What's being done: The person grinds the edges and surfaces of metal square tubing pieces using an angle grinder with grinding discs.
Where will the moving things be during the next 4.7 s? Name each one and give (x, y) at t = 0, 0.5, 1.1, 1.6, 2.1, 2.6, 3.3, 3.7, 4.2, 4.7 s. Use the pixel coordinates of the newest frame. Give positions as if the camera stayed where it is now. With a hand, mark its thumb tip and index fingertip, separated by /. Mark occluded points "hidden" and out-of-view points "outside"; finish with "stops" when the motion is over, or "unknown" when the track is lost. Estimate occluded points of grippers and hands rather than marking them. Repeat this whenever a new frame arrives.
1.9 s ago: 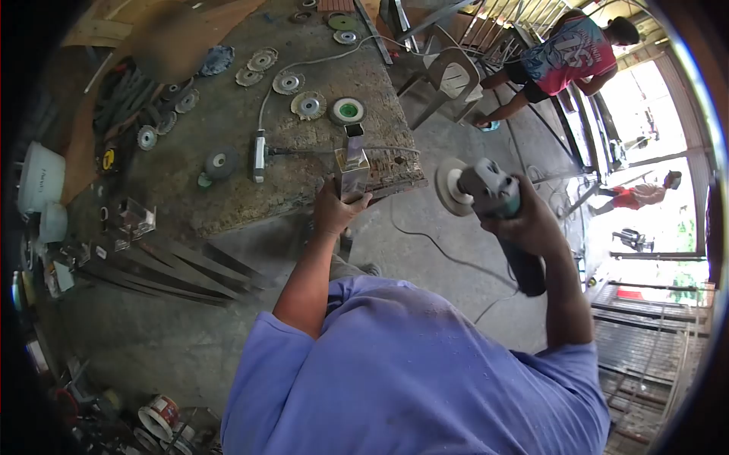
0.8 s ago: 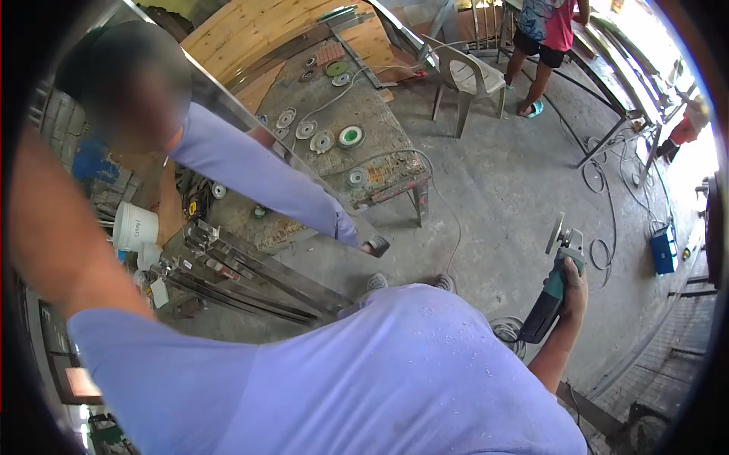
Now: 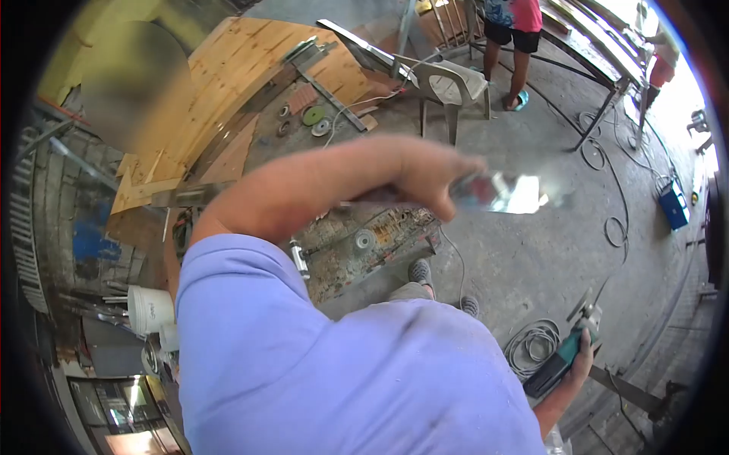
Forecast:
green and grey angle grinder: (568, 349) (564, 313) (497, 204) (446, 231) (420, 242) (410, 248) (409, 247) (459, 215) (462, 237) (411, 258)
shiny square steel tube: (364, 196) (322, 192) (340, 208) (341, 223) (338, 221) stops
left hand: (445, 216)/(476, 180) (355, 219)/(374, 208) (358, 198)/(324, 205) (349, 212)/(324, 224) (349, 213)/(321, 225) (350, 212)/(317, 224) (349, 211)/(317, 224) (344, 211)/(344, 217) (346, 211)/(336, 216) (347, 215)/(325, 227)
right hand: (586, 329)/(581, 324) (577, 291)/(575, 289) (494, 223)/(492, 178) (456, 253)/(436, 213) (430, 261)/(412, 225) (420, 264)/(401, 232) (419, 263)/(402, 230) (460, 238)/(455, 195) (462, 260)/(459, 216) (418, 277)/(401, 239)

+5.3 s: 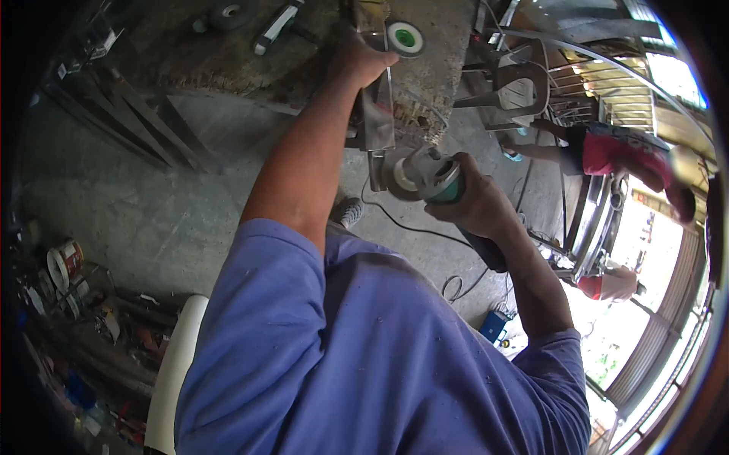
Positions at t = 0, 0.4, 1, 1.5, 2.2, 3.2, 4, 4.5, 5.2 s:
green and grey angle grinder: (444, 185) (473, 224) (415, 191) (419, 185) (474, 222) (425, 191) (539, 289) (512, 290) (512, 276)
shiny square steel tube: (374, 48) (378, 38) (387, 41) (383, 44) (393, 38) (410, 44) (448, 36) outside outside
left hand: (392, 56)/(357, 35) (389, 47)/(355, 35) (400, 60)/(367, 38) (400, 59)/(368, 39) (409, 53)/(381, 51) (422, 64)/(388, 42) (379, 116)/(353, 107) (413, 107)/(396, 119) (409, 78)/(408, 65)
right hand: (432, 212)/(451, 164) (458, 245)/(482, 204) (404, 219)/(423, 164) (413, 212)/(425, 156) (460, 243)/(481, 207) (423, 223)/(438, 170) (561, 290)/(548, 262) (536, 295)/(524, 271) (535, 281)/(522, 256)

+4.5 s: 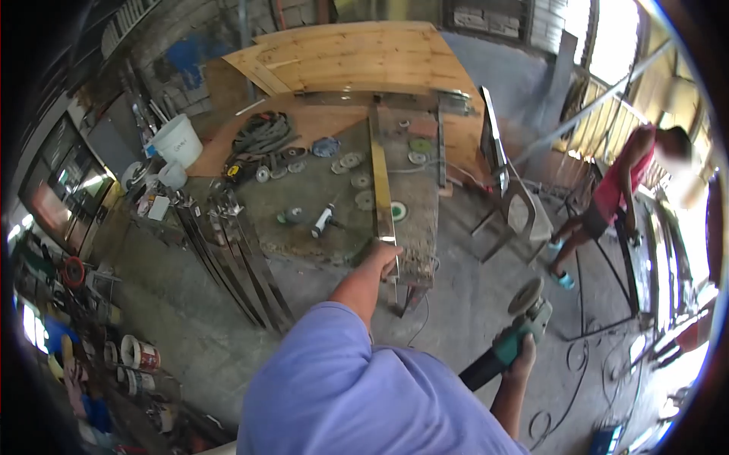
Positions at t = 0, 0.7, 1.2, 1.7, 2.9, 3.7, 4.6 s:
green and grey angle grinder: (509, 344) (506, 333) (473, 277) (445, 281) (418, 331) (363, 341) (332, 336)
shiny square steel tube: (379, 176) (343, 175) (312, 125) (343, 119) (331, 138) stops
shiny square steel tube: (255, 259) (255, 259) (255, 259) hidden (253, 247) (291, 249) (287, 252)
left hand: (403, 251)/(393, 261) (356, 224)/(362, 220) (338, 139)/(338, 141) (385, 126)/(376, 133) (259, 243)/(244, 245) (286, 256)/(295, 247) (286, 263)/(299, 250)
right hand: (533, 335)/(516, 324) (527, 325)/(511, 315) (495, 260)/(483, 259) (472, 268)/(465, 271) (434, 321)/(428, 309) (357, 331)/(389, 325) (320, 322)/(368, 324)

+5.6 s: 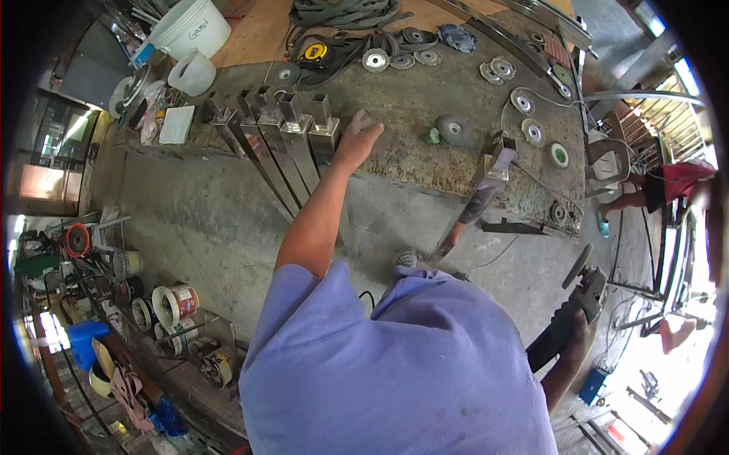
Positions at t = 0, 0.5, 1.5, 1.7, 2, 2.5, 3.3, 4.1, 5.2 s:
green and grey angle grinder: (569, 316) (577, 296) (557, 198) (548, 188) (537, 183) (544, 180) (573, 178) (550, 174) (547, 179)
shiny square steel tube: (478, 202) (483, 199) (477, 194) (475, 195) (476, 183) (474, 191) (475, 196) (468, 195) (467, 195)
left hand: (380, 125)/(361, 110) (495, 213)/(480, 169) (485, 215)/(474, 186) (477, 213)/(468, 187) (480, 210)/(470, 185) (475, 215)/(468, 188) (481, 210)/(473, 190) (479, 214)/(467, 189) (483, 208)/(469, 201)
right hand: (580, 311)/(583, 296) (569, 299)/(590, 272) (554, 227)/(554, 173) (542, 217)/(544, 165) (532, 210)/(533, 160) (538, 208)/(537, 158) (568, 200)/(578, 162) (544, 195)/(563, 162) (541, 199)/(563, 173)

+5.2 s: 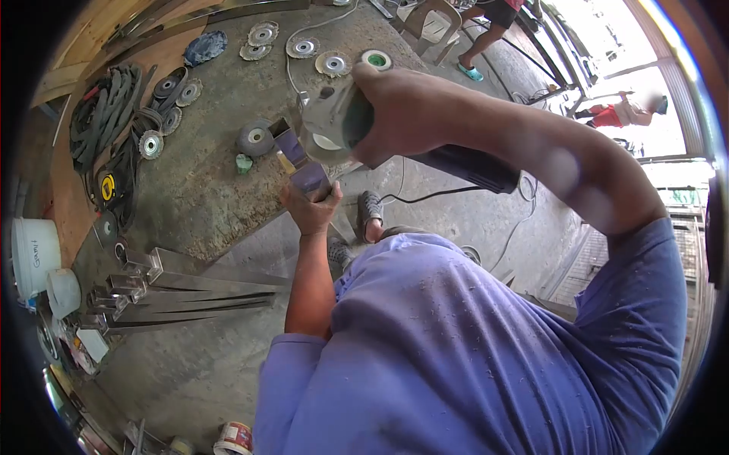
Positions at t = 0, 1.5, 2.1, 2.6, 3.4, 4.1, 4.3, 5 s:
green and grey angle grinder: (355, 121) (452, 156) (459, 140) (403, 120) (383, 121) (466, 102) (503, 139) (451, 142)
shiny square steel tube: (312, 184) (313, 182) (338, 159) (334, 158) (337, 148) (346, 161) stops
left hand: (337, 181)/(321, 186) (325, 185)/(316, 171) (364, 159)/(331, 150) (361, 165)/(331, 158) (359, 163)/(335, 157) (363, 167)/(334, 146) (360, 168)/(347, 145) (369, 167)/(335, 156)
right hand: (364, 152)/(371, 93) (459, 193)/(455, 127) (463, 182)/(458, 118) (417, 160)/(392, 100) (409, 158)/(377, 100) (471, 127)/(457, 77) (498, 166)/(496, 122) (459, 180)/(444, 116)

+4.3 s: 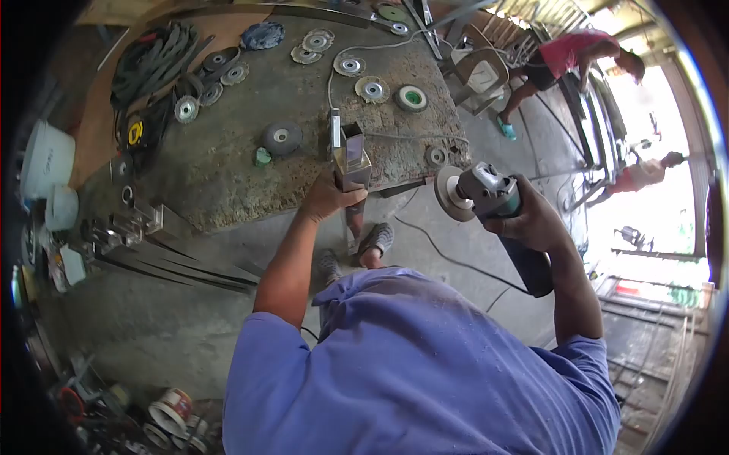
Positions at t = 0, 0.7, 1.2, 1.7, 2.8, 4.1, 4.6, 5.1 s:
green and grey angle grinder: (501, 205) (446, 196) (399, 170) (420, 159) (508, 204) hidden (554, 277) (574, 241)
shiny square steel tube: (353, 184) (353, 185) (350, 167) (356, 179) (360, 189) hidden (535, 105) (372, 86)
left hand: (364, 196)/(360, 171) (373, 197)/(346, 177) stops
right hand: (488, 229)/(501, 187) (442, 233)/(448, 171) (399, 212)/(398, 146) (419, 201)/(408, 135) (490, 218)/(506, 186) unknown

